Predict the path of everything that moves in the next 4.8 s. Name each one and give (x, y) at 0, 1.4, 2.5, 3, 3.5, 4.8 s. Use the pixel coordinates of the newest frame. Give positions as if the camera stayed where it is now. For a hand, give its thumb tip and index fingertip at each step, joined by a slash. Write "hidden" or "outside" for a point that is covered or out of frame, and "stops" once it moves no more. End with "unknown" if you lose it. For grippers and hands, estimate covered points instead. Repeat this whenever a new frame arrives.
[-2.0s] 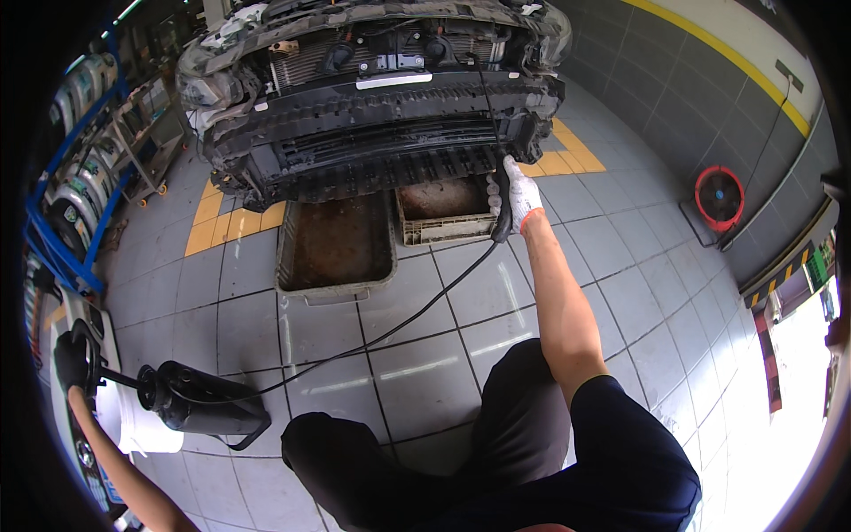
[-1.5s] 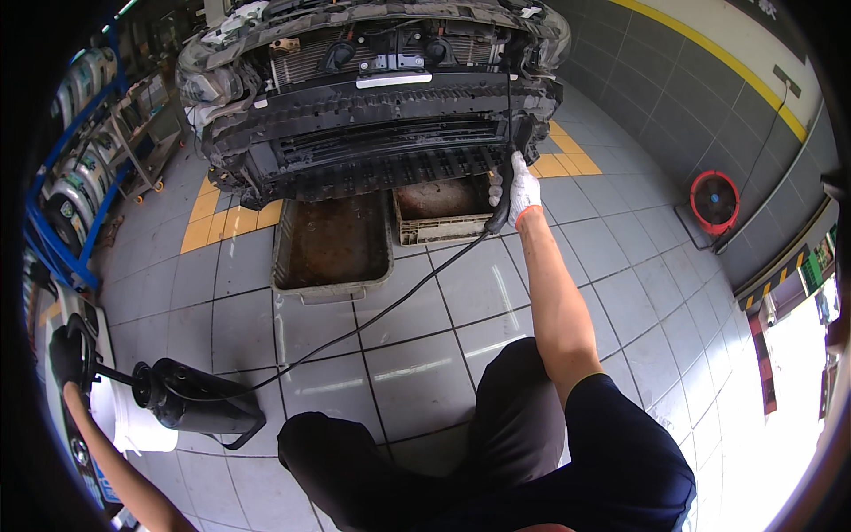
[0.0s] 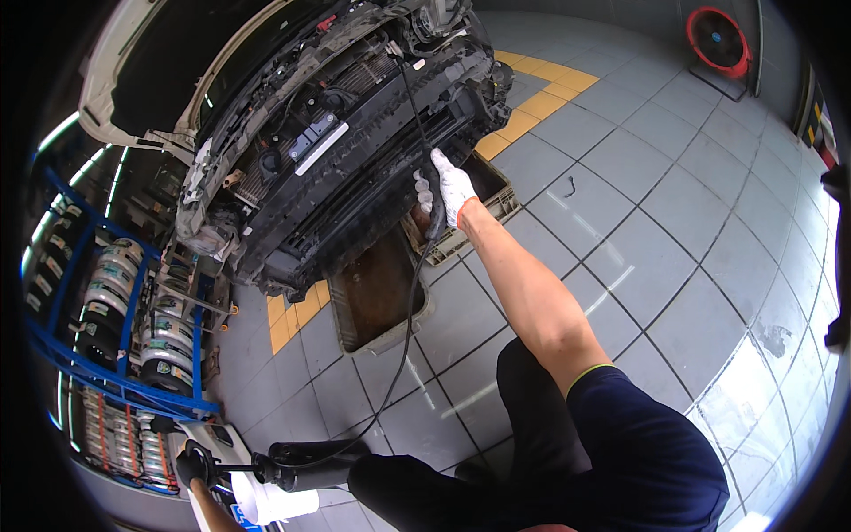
black spray wand with hose: (429, 160) (406, 173) (422, 160) (437, 163) (435, 157) (473, 121)
right hand: (435, 146)/(419, 174) (407, 156)/(404, 188) (421, 144)/(421, 176) (436, 149)/(440, 179) (433, 145)/(441, 174) (460, 108)/(480, 133)

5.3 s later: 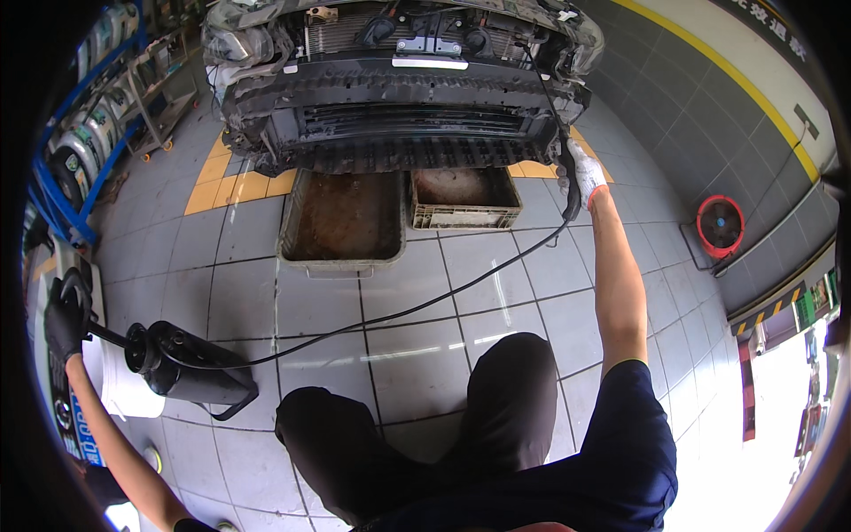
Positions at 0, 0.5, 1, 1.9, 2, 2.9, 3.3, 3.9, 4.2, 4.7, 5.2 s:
black spray wand with hose: (565, 149) (548, 146) (533, 149) (521, 149) (522, 150) (539, 165) (514, 171) (499, 165) (484, 143) (498, 118) (514, 114)
right hand: (571, 137)/(562, 160) (558, 138)/(538, 155) (545, 144)/(521, 154) (533, 141)/(510, 159) (533, 143)/(512, 162) (546, 158)/(532, 183) (527, 165)/(503, 187) (510, 157)/(492, 184) (491, 134)/(476, 161) (502, 106)/(490, 135) (517, 100)/(510, 130)

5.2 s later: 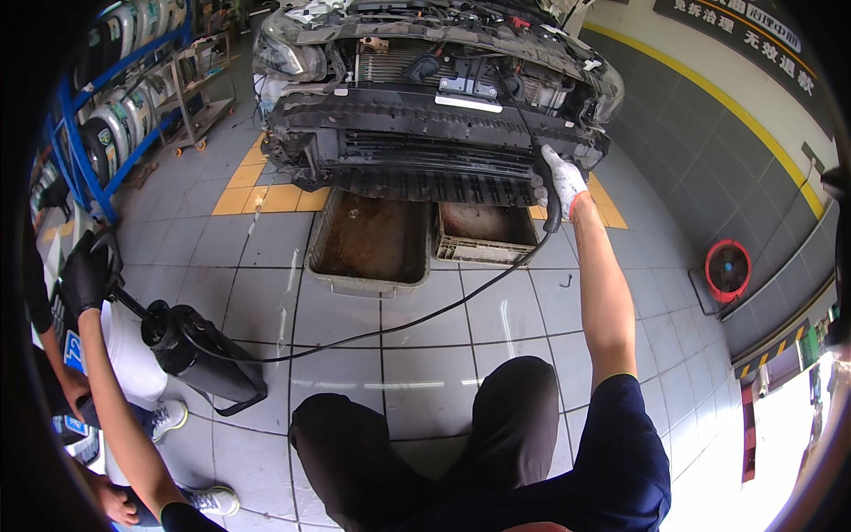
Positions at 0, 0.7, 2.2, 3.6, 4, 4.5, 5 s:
black spray wand with hose: (541, 157) (572, 128) (571, 167) (564, 166) (567, 144) (561, 135) (537, 190)
right hand: (544, 144)/(537, 171) (570, 118)/(569, 142) (575, 159)/(570, 183) (565, 154)/(566, 180) (559, 131)/(574, 154) (552, 130)/(570, 140) (541, 183)/(533, 211)

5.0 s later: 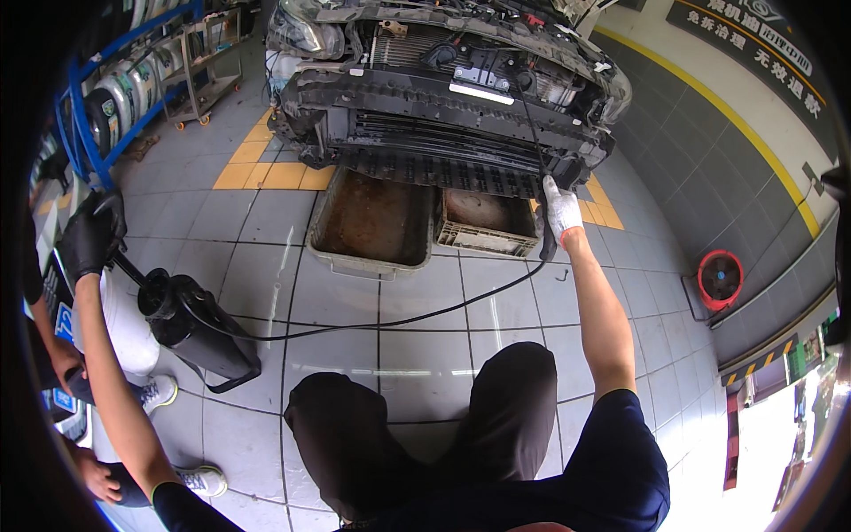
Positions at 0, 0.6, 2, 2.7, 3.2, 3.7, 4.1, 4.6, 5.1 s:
black spray wand with hose: (544, 181) (525, 192) (500, 172) (548, 137) (520, 160) (489, 158) (480, 151) (482, 146) (510, 162)
right hand: (549, 175)/(539, 201) (537, 186)/(513, 198) (493, 178)/(513, 193) (545, 123)/(554, 153) (515, 164)/(539, 172) (486, 165)/(510, 168) (475, 157)/(500, 162) (476, 154)/(501, 160) (514, 174)/(530, 167)

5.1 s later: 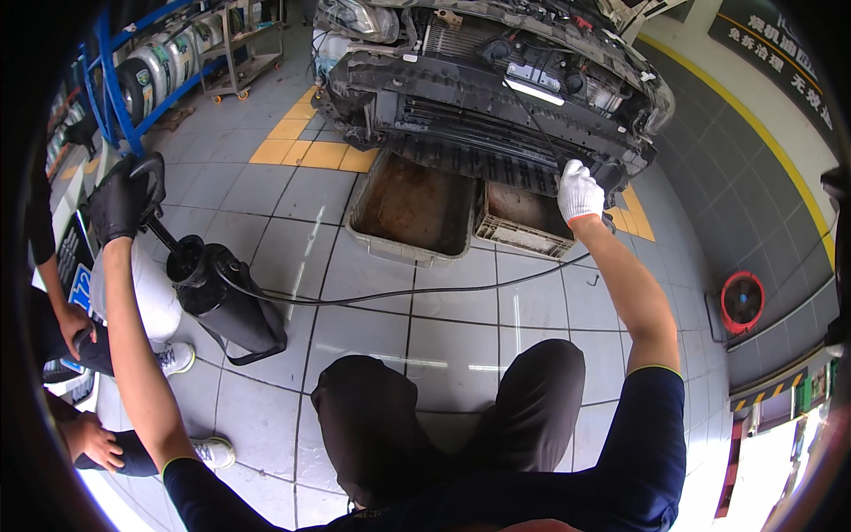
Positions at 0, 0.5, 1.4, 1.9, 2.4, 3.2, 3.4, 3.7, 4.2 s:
black spray wand with hose: (558, 162) (572, 158) (559, 107) (564, 91) (552, 87) (528, 88) (523, 91) (515, 95) (529, 87)
right hand: (561, 174)/(577, 169) (572, 176)/(590, 172) (551, 111)/(571, 123) (550, 86)/(570, 101) (545, 88)/(563, 107) (514, 88)/(536, 108) (508, 93)/(530, 114) (498, 101)/(527, 120) (515, 90)/(537, 106)

